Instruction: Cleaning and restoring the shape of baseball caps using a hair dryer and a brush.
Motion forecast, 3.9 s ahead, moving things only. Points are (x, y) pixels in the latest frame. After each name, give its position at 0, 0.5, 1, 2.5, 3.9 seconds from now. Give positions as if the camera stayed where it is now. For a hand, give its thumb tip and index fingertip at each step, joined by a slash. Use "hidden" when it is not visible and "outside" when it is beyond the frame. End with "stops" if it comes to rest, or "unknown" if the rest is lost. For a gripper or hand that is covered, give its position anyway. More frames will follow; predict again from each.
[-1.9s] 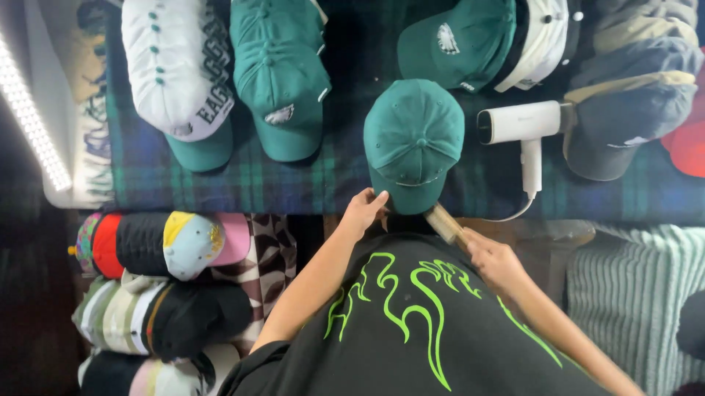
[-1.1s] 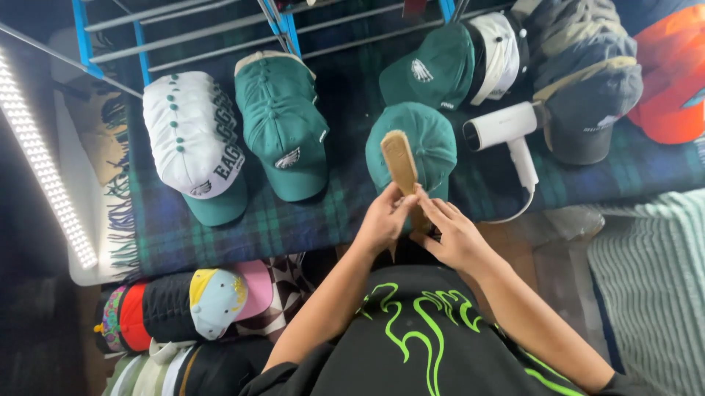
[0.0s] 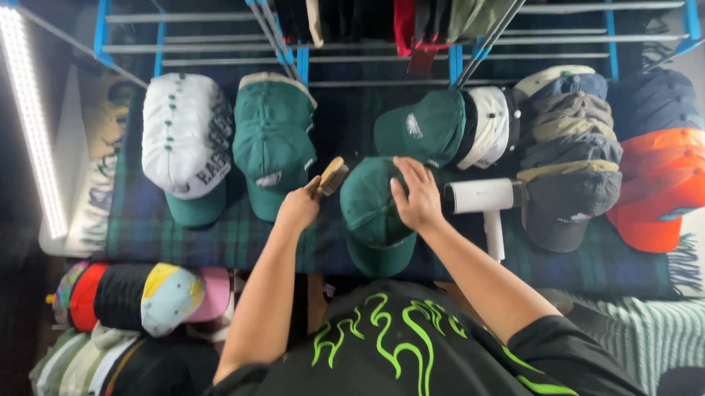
wooden hand brush: (328, 181) (333, 189) (390, 160) (399, 158) (322, 231)
left hand: (319, 195)/(319, 175) (336, 183)/(331, 181) (363, 162)/(369, 150) (382, 150)/(389, 152) (324, 256)/(321, 237)
right hand: (394, 177)/(396, 157) (396, 184)/(398, 161) (405, 182)/(404, 163) (403, 222)/(425, 190) (368, 180)/(363, 167)

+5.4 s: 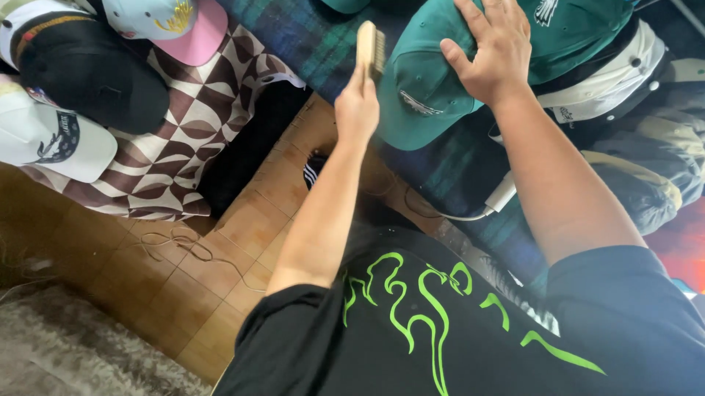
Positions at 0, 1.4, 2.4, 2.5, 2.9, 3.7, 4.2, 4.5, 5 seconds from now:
wooden hand brush: (368, 59) (472, 130) (431, 157) (453, 128) (389, 39) (371, 80) (407, 4) outside (548, 53)
left hand: (369, 85)/(361, 64) (438, 140)/(469, 132) (400, 156)/(422, 153) (420, 134)/(447, 128) (382, 94)/(386, 68) (371, 117)/(365, 95) (370, 46)/(384, 14) outside (545, 12)/(539, 21)
right hand: (445, 44)/outside (448, 44)/(460, 1) (462, 22)/outside (477, 14)/outside outside (483, 11)/outside (494, 26)/outside (495, 69)/(520, 60) (452, 93)/(481, 112)

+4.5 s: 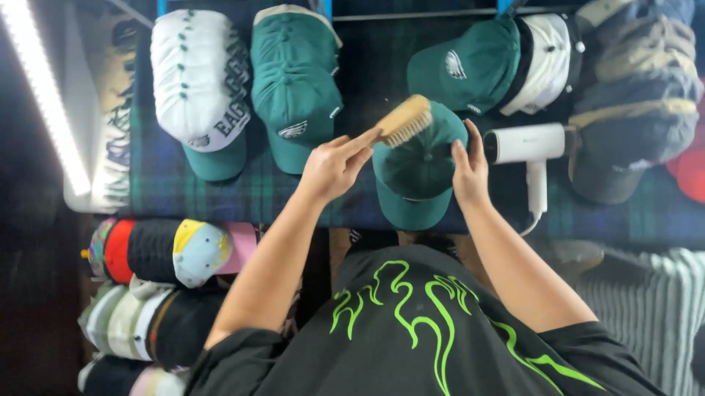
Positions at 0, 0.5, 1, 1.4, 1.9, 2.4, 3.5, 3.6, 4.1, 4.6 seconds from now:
wooden hand brush: (395, 124) (486, 113) (433, 99) (397, 90) (359, 164) (344, 146) (343, 135) (343, 135) (341, 146) (354, 154)
left hand: (364, 144)/(370, 127) (461, 93)/(461, 95) (483, 112)/(485, 106) (367, 77)/(383, 84) (352, 192)/(347, 172) (352, 180)/(343, 156) (411, 102)/(424, 94) (406, 104)/(419, 94) (353, 168)/(333, 148) (356, 175)/(353, 166)
right hand: (457, 142)/(468, 121) (441, 180)/(469, 165) (443, 178)/(466, 168) (445, 176)/(466, 161) (439, 174)/(461, 162) (539, 172)/(551, 161) (435, 112)/(434, 95) (443, 115)/(442, 96) (452, 184)/(474, 151) (462, 209)/(472, 185)

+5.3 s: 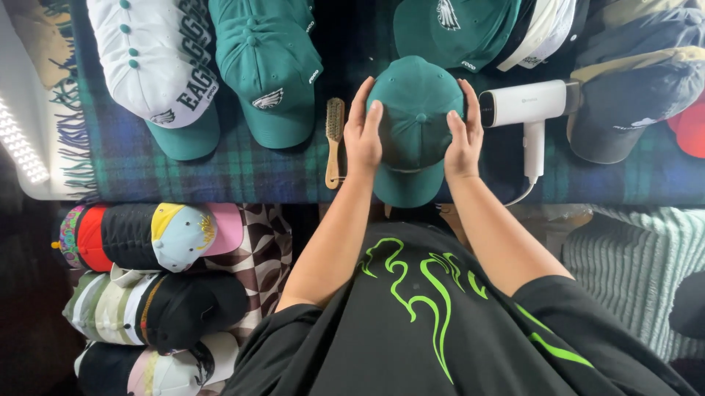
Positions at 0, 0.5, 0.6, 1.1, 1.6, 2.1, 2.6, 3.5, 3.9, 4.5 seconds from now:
white handheld dryer/steamer: (530, 109) (530, 109) (530, 109) (530, 109) (530, 109) (530, 109) (530, 109) (530, 108) (520, 108) (514, 101)
left hand: (376, 103)/(369, 78) (360, 149)/(357, 130) (369, 169)/(367, 155) (373, 170)/(373, 165) (358, 111)/(364, 87) (406, 93)/(413, 73) (374, 77)/(390, 67) (346, 134)/(358, 117) (352, 134)/(357, 111) (374, 116)/(368, 92)
right hand: (452, 113)/(463, 83) (461, 144)/(464, 119) (448, 158)/(454, 136) (434, 167)/(436, 155) (454, 122)/(465, 88) (435, 98)/(433, 65) (466, 81)/(434, 69) (530, 125)/(535, 112) (502, 150)/(521, 142) (510, 152)/(527, 121)

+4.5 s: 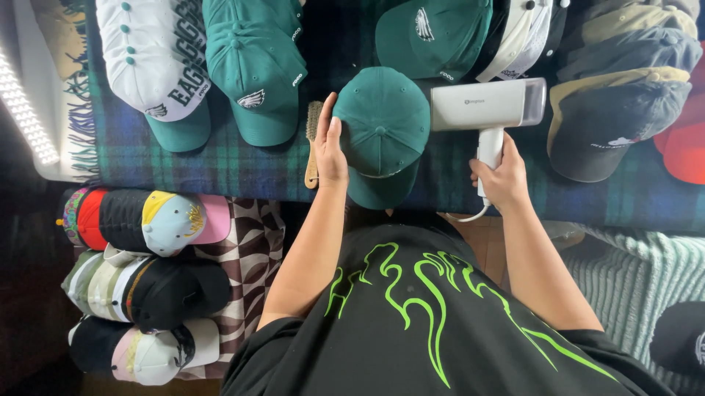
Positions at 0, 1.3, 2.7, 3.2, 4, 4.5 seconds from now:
white handheld dryer/steamer: (488, 112) (490, 77) (349, 66) (307, 91) (235, 82) (255, 72)
left hand: (336, 119)/(331, 96) (334, 125)/(332, 105) (320, 136)/(325, 116) (314, 142)/(321, 118) (309, 169)/(320, 146) (304, 171)/(321, 151)
right hand: (475, 162)/(494, 133) (497, 138)/(513, 93) (414, 119)/(385, 60) (370, 128)/(342, 76) (267, 81)/(258, 70) (273, 66)/(264, 56)

